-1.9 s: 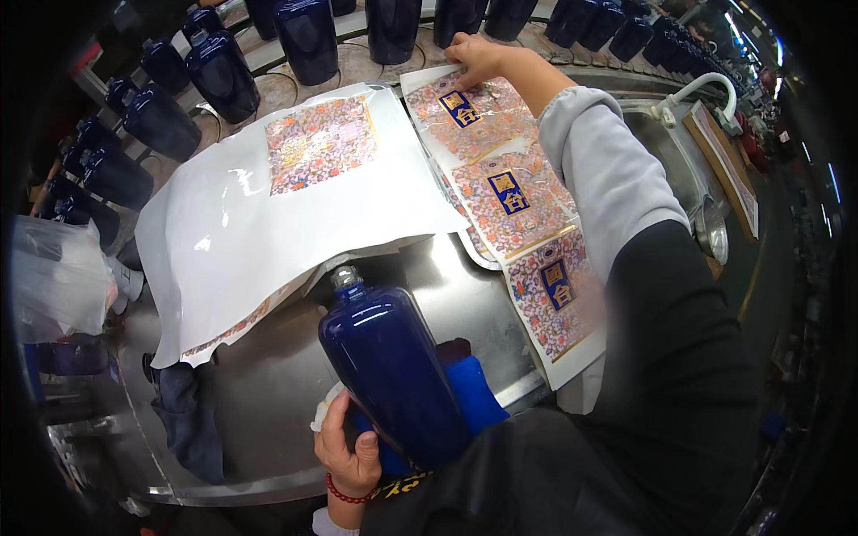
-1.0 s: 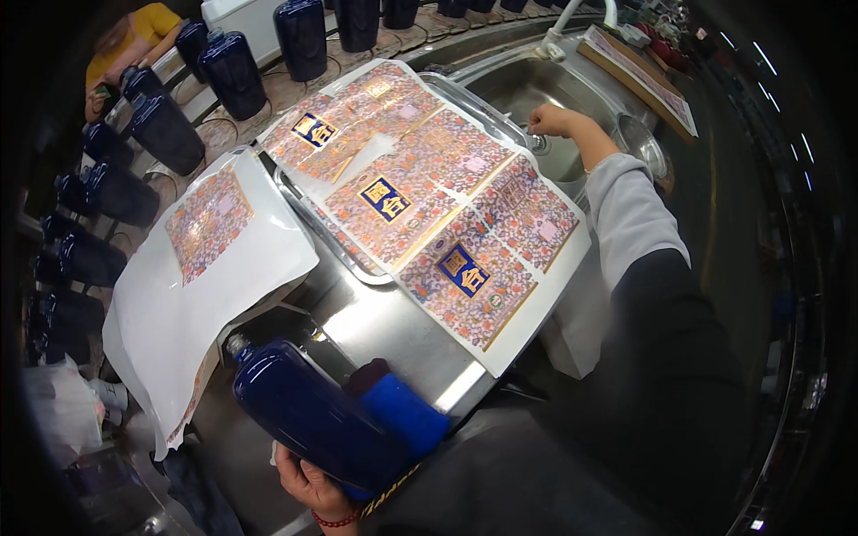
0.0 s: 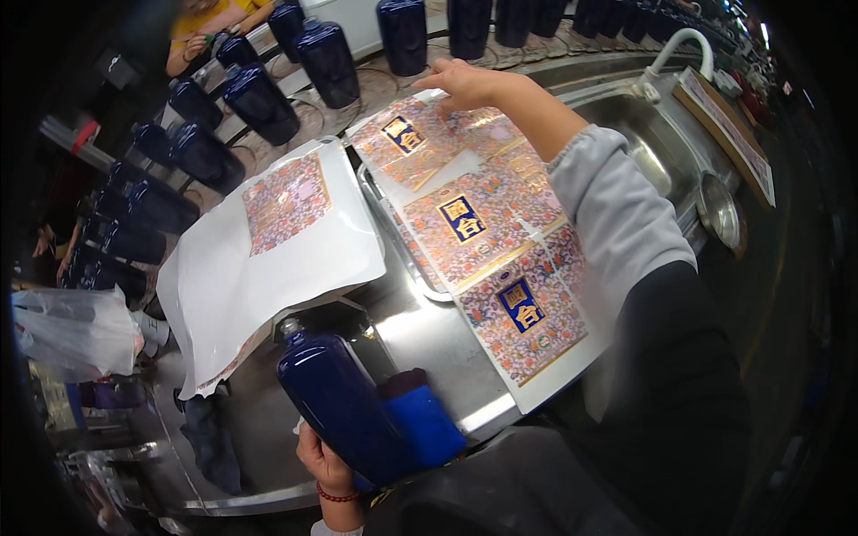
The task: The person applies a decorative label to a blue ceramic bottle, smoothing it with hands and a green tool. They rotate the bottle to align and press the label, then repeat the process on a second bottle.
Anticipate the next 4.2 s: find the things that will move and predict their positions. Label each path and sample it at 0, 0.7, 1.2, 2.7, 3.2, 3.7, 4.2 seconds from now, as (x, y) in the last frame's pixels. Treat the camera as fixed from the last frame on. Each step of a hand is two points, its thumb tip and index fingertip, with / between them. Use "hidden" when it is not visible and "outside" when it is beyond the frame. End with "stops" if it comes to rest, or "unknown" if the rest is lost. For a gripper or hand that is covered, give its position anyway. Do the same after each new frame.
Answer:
floral decal label with gold characters: (408, 138) (385, 120) (587, 114) (513, 264) (425, 453) (357, 534) outside
left hand: (325, 429)/(328, 411) (336, 428)/(337, 413) (333, 424)/(334, 404) (392, 444)/(314, 420) (391, 447)/(311, 410) (399, 458)/(318, 409) (361, 467)/(297, 481)
right hand: (440, 110)/(413, 87) (386, 94)/(386, 83) (606, 118)/(617, 124) (551, 153)/(568, 139) (539, 266)/(549, 259) (436, 358)/(460, 354) (386, 452)/(396, 468)

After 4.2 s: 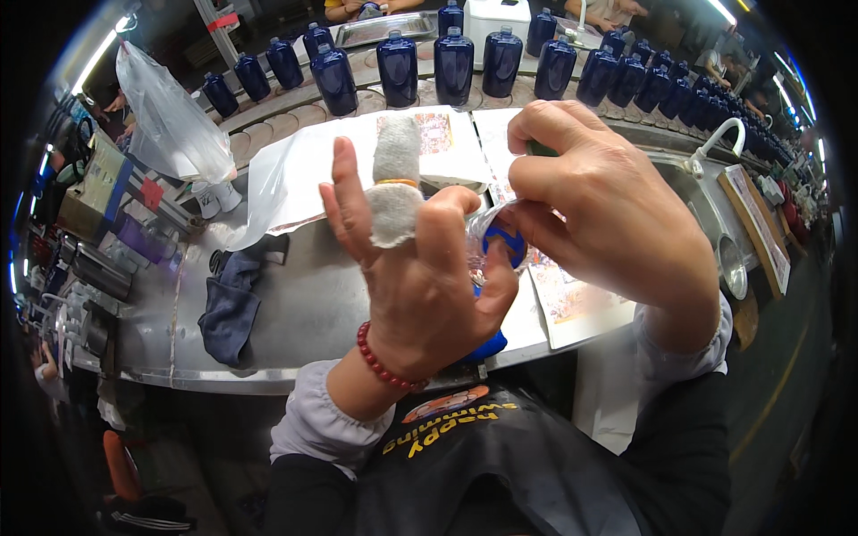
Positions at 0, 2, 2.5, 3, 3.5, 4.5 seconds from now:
floral decal label with gold characters: (501, 241) (426, 272) stops
left hand: (485, 238)/(466, 189) (428, 302)/(384, 230) (413, 305)/(377, 237) (416, 314)/(383, 234) (420, 318)/(380, 231) (421, 306)/(380, 224)
right hand: (524, 206)/(540, 195) (450, 291)/(453, 223) (457, 283)/(456, 220) (457, 313)/(452, 226) (459, 316)/(454, 223) (453, 304)/(450, 211)

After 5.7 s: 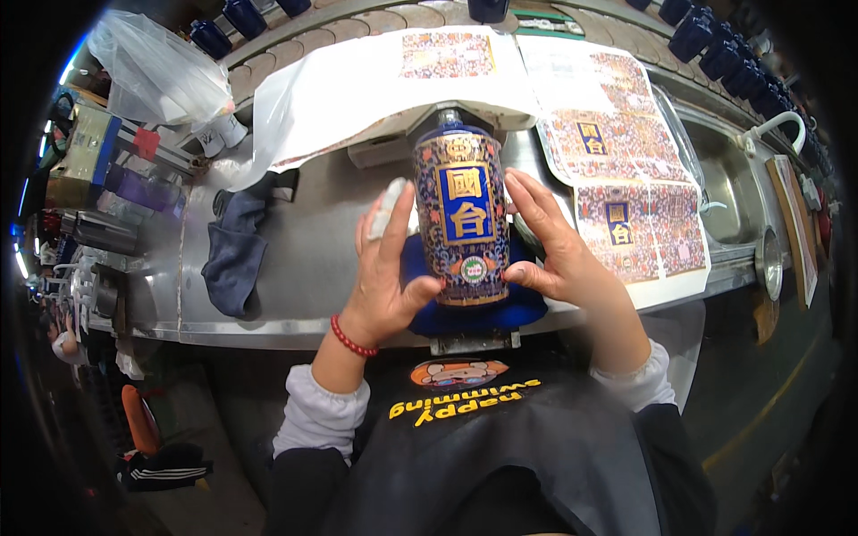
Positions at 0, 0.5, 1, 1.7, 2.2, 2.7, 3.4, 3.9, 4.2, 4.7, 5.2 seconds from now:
left hand: (448, 302)/(404, 193) (456, 290)/(416, 179) (450, 292)/(407, 174) (457, 256)/(409, 150) (460, 254)/(416, 148) (465, 259)/(426, 152) (458, 288)/(428, 157) unknown
right hand: (500, 282)/(503, 181) (500, 297)/(497, 181) (505, 299)/(503, 174) (492, 263)/(495, 150) (490, 250)/(490, 143) (487, 247)/(478, 141) (500, 297)/(492, 162) (500, 300)/(491, 161) (501, 304)/(490, 164) (506, 288)/(499, 157) (482, 132)/(489, 116)

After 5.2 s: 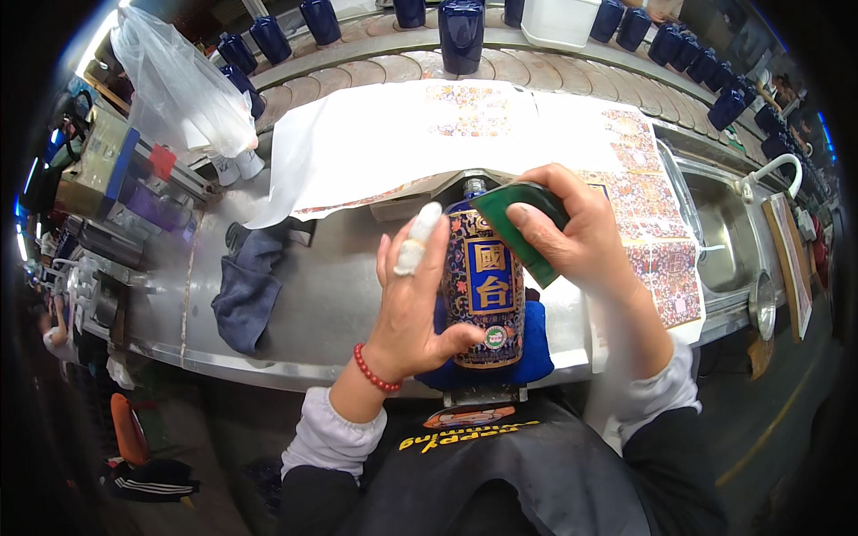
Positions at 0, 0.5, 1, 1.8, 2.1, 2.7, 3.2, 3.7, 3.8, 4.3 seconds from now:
floral decal label with gold characters: (487, 281) (488, 281) (484, 263) (463, 264) (462, 238) (466, 256) (465, 265) (464, 274) stops
green scraper tool: (520, 228) (538, 244) (565, 262) hidden hidden hidden hidden (548, 361) (546, 362) (536, 365)
left hand: (489, 343)/(439, 223) (498, 318)/(441, 209) (507, 373)/(516, 274) (504, 399)/(506, 309) (533, 383)/(512, 273) (518, 391)/(508, 306) (505, 412)/(489, 330) (484, 371)/(475, 349) (486, 370)/(478, 349) (489, 364)/(481, 348)
right hand: (508, 206)/(514, 188) (537, 217)/(532, 213) (563, 247)/(561, 214) (505, 360)/(521, 286) (505, 356)/(523, 284) (500, 354)/(521, 284) (499, 355)/(519, 284) (549, 355)/(543, 338) (543, 354)/(538, 336) (537, 356)/(528, 337)

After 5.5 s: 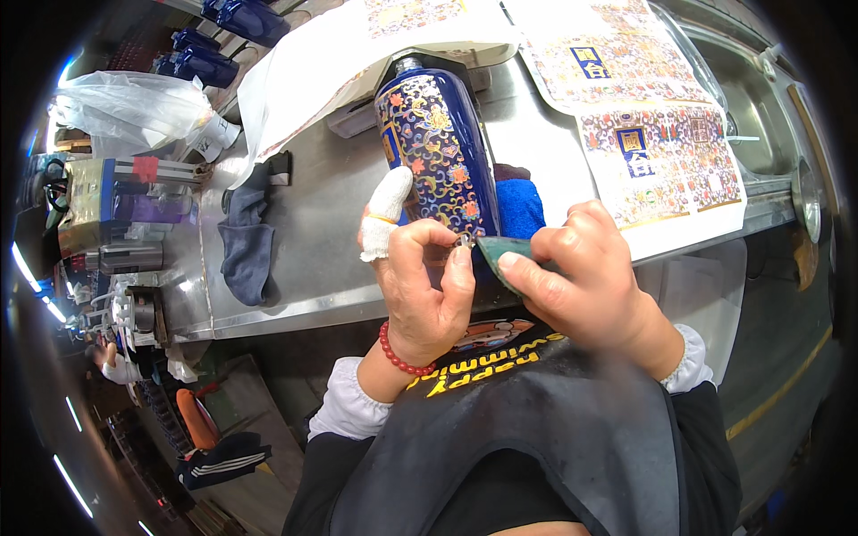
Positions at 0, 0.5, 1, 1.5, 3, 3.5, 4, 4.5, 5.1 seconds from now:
green scraper tool: (507, 260) (535, 196) (510, 197) (497, 269) (537, 223) (574, 221) hidden hidden hidden
left hand: (456, 251)/(444, 236) (446, 250)/(431, 232) (456, 249)/(436, 227) (454, 248)/(434, 223) (476, 245)/(452, 227) (500, 303)/(491, 256) (482, 303)/(478, 252) (451, 272)/(420, 157) (450, 179)/(421, 85)
right hand: (529, 292)/(514, 266) (529, 204)/(515, 179) (494, 207)/(478, 179) (526, 298)/(506, 267) (524, 221)/(509, 204) (572, 199)/(558, 190) (542, 214)/(513, 163) (535, 231)/(508, 178) (515, 228)/(503, 161)

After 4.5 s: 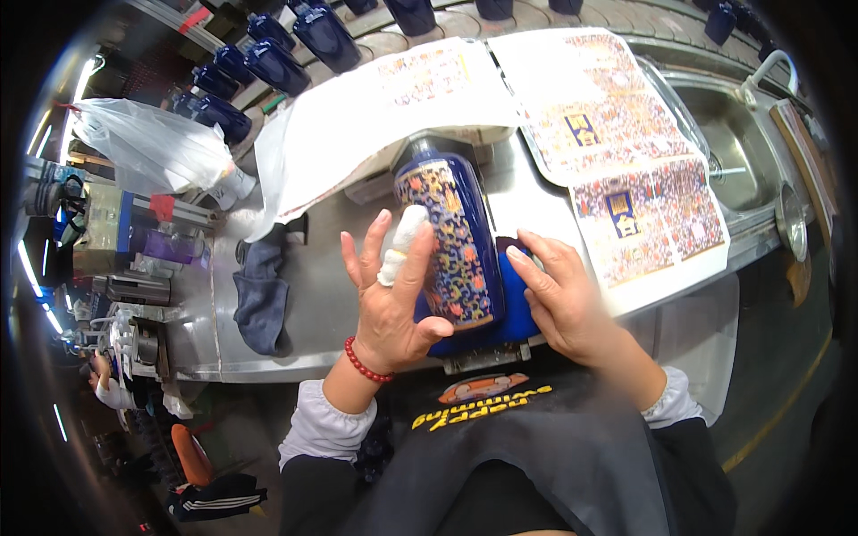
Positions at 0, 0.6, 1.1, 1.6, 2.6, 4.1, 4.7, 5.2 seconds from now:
floral decal label with gold characters: (441, 248) (448, 240) (444, 248) (460, 239) (465, 229) (447, 239) (456, 227) (457, 236)
green scraper tool: hidden hidden hidden hidden (491, 307) (537, 277) (541, 283) (534, 281)
left hand: (461, 334)/(433, 232) (460, 256)/(435, 167) (463, 328)/(409, 259) (433, 266)/(396, 186) (476, 341)/(438, 280) (499, 316)/(410, 222) (489, 265)/(403, 183) (416, 236)/(402, 178)
right hand: (532, 294)/(509, 251) (514, 292)/(504, 235) (520, 267)/(514, 203) (494, 257)/(485, 189) (517, 316)/(487, 299) (527, 265)/(532, 252) stops

